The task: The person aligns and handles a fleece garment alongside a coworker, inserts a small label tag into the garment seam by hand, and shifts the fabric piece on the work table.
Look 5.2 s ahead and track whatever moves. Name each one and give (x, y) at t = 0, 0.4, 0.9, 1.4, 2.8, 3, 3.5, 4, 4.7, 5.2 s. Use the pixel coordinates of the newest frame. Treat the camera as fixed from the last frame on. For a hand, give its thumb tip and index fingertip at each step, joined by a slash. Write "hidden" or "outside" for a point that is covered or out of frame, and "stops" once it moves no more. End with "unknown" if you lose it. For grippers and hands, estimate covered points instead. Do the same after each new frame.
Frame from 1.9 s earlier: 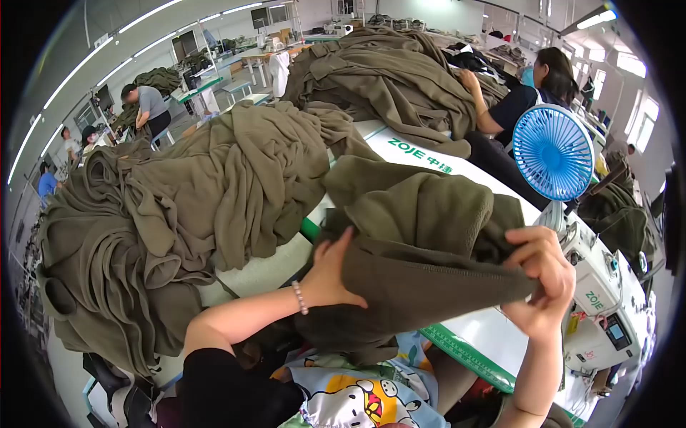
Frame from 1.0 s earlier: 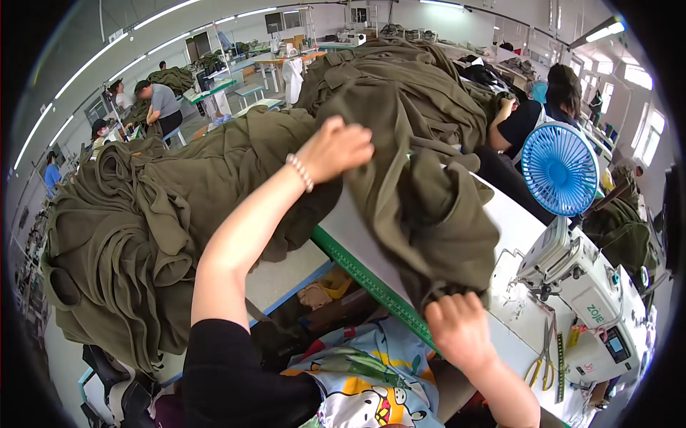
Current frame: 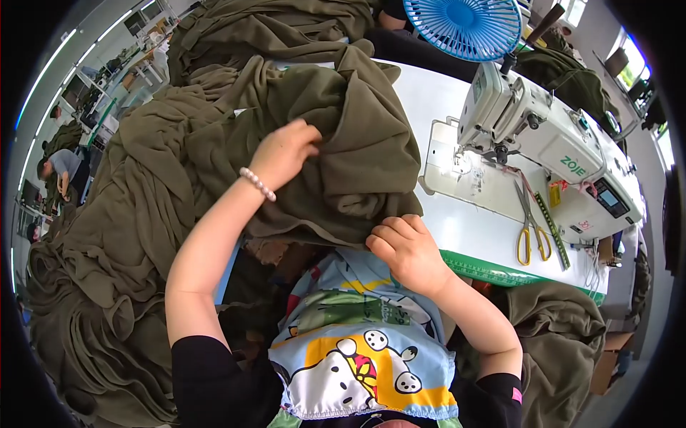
olive fleece garment: (338, 155) (327, 157) (329, 165) (313, 160) (326, 132) (328, 123) (291, 45) (336, 153) (333, 169) (317, 134)
left hand: (312, 149)/(316, 130) (287, 74)/(283, 70) (287, 117)/(280, 103) (312, 234)/(309, 213) (221, 186)/(229, 175) (211, 154)/(219, 144) outside (302, 75)/(320, 49) (370, 147)/(369, 128) (411, 196)/(398, 163)
right hand: (384, 255)/(372, 241) (389, 263)/(375, 248) (418, 232)/(417, 206) (448, 183)/(450, 178) (435, 160)/(424, 155) (436, 154)/(428, 142) (514, 128)/(545, 85) (409, 142)/(433, 117) (454, 170)/(460, 167) (427, 131)/(441, 133)

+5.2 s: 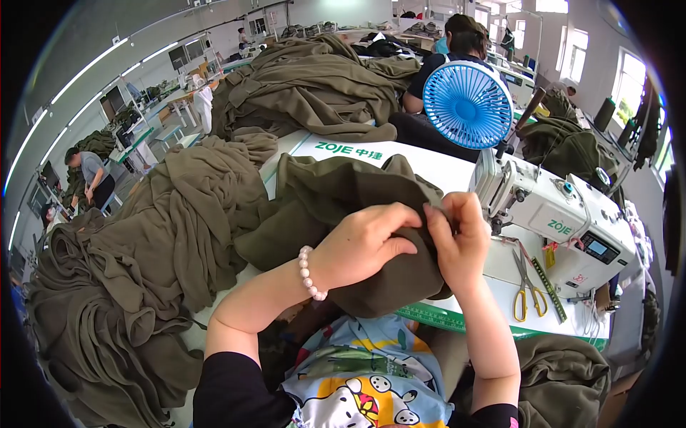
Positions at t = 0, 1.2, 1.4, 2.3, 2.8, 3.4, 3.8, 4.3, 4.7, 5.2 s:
olive fleece garment: (359, 209) (362, 206) (368, 219) (397, 226) (393, 222) (371, 158) (352, 214) (336, 200) (339, 238) (345, 239)
left hand: (419, 254)/(412, 232) (398, 230)/(402, 226) (389, 218)/(396, 218) (347, 172)/(348, 172) (341, 177)/(341, 177) (277, 76)/(278, 74) (263, 146)/(263, 143) (216, 137)/(217, 132) (256, 172)/(255, 160) (345, 303)/(333, 286)
right hand: (432, 210)/(442, 211) (431, 242)/(436, 226) (443, 244)/(439, 226) (434, 256)/(440, 239) (417, 242)/(407, 222) (451, 167)/(452, 148) (429, 248)/(428, 214) (453, 155)/(440, 128) (379, 216)/(377, 200) (383, 253)/(367, 240)

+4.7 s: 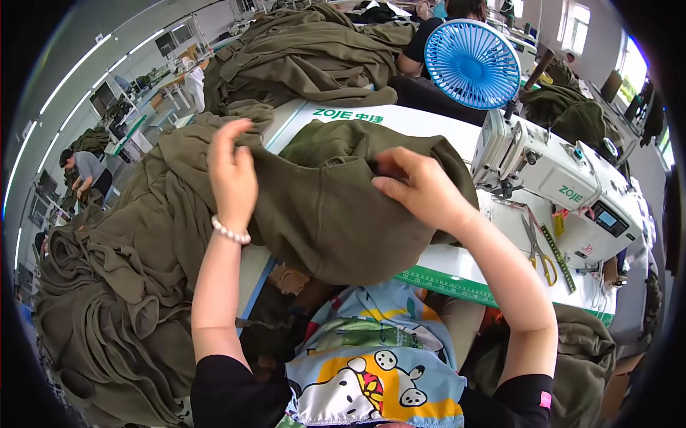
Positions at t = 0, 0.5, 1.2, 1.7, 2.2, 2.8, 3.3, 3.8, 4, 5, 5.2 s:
olive fleece garment: (343, 203) (349, 204) (340, 207) (364, 212) (354, 199) (338, 190) (334, 184) (345, 177) stops
left hand: (250, 140)/(248, 128) (353, 274)/(340, 255) (349, 245)/(344, 233) (373, 204)/(371, 197) (386, 240)/(389, 232) (369, 243)/(366, 233) (351, 236)/(347, 228) stops
right hand: (385, 178)/(382, 161) (391, 218)/(374, 205) (436, 218)/(427, 205) (437, 261)/(438, 250) (449, 250)/(454, 239) (406, 181)/(409, 155) (371, 178)/(376, 169) (376, 176)/(384, 174) stops

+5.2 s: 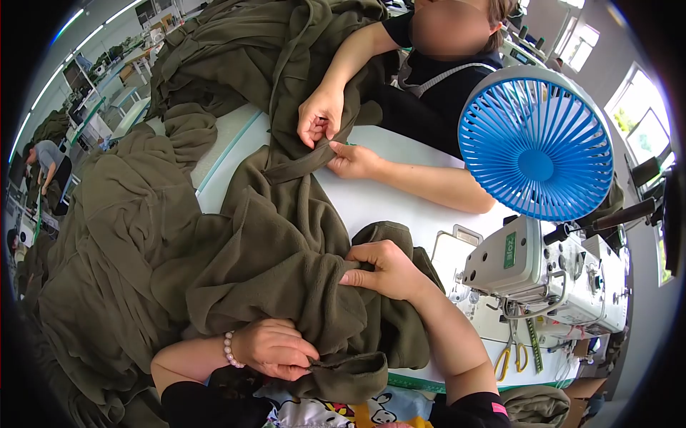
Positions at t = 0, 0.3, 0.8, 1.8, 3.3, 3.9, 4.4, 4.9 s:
olive fleece garment: (295, 280) (305, 273) (316, 298) hidden (320, 288) stops
olive fleece garment with hem band: (297, 96) (297, 96) (297, 96) (308, 102) (310, 97) (311, 95) (307, 95) (303, 93)
left hand: (306, 368)/(303, 364) (303, 322)/(303, 320) (356, 196)/(353, 197) (315, 145)/(309, 147) (308, 138)/(302, 138) stops

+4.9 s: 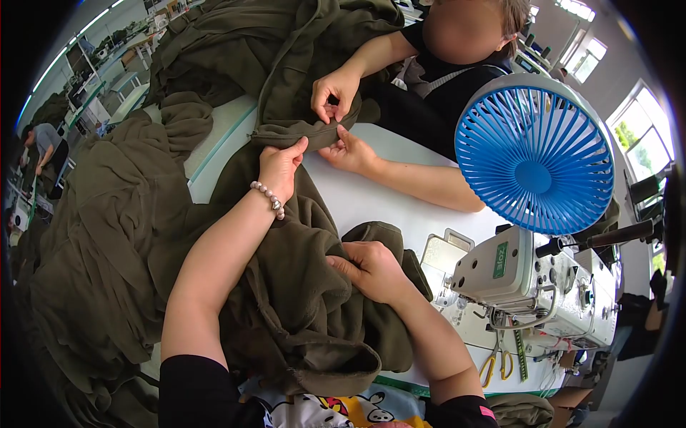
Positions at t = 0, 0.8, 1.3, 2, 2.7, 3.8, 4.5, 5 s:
olive fleece garment with hem band: (300, 88) (298, 78) (297, 74) (299, 74) (300, 74) (302, 69) (298, 67) (294, 65)
left hand: (305, 137)/(300, 138) (307, 140)/(301, 135) (309, 141)/(302, 139) (312, 148)/(304, 128) (314, 150)/(307, 130) (302, 131)/(301, 131) (299, 126)/(296, 134) (288, 121)/(287, 141)

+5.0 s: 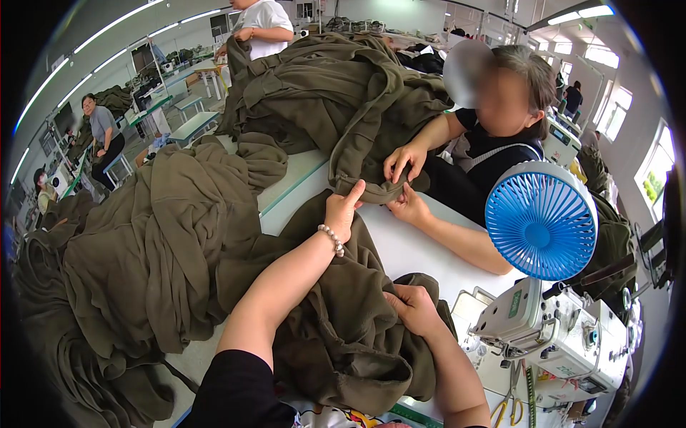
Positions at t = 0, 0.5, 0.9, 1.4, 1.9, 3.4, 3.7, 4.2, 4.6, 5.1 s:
olive fleece garment: (352, 316) (348, 317) (341, 317) (338, 318) hidden (345, 313) (348, 310) stops
olive fleece garment with hem band: (370, 137) (365, 137) (365, 142) (363, 140) (363, 139) (371, 159) stops
left hand: (361, 182)/(356, 198) (362, 182)/(361, 190) (360, 181)/(361, 185) (348, 176)/(348, 184) (337, 172)/(329, 176) (371, 201)/(364, 199) (367, 203)/(361, 193) (364, 206)/(358, 191) (362, 213)/(359, 194) (355, 207)/(347, 184)

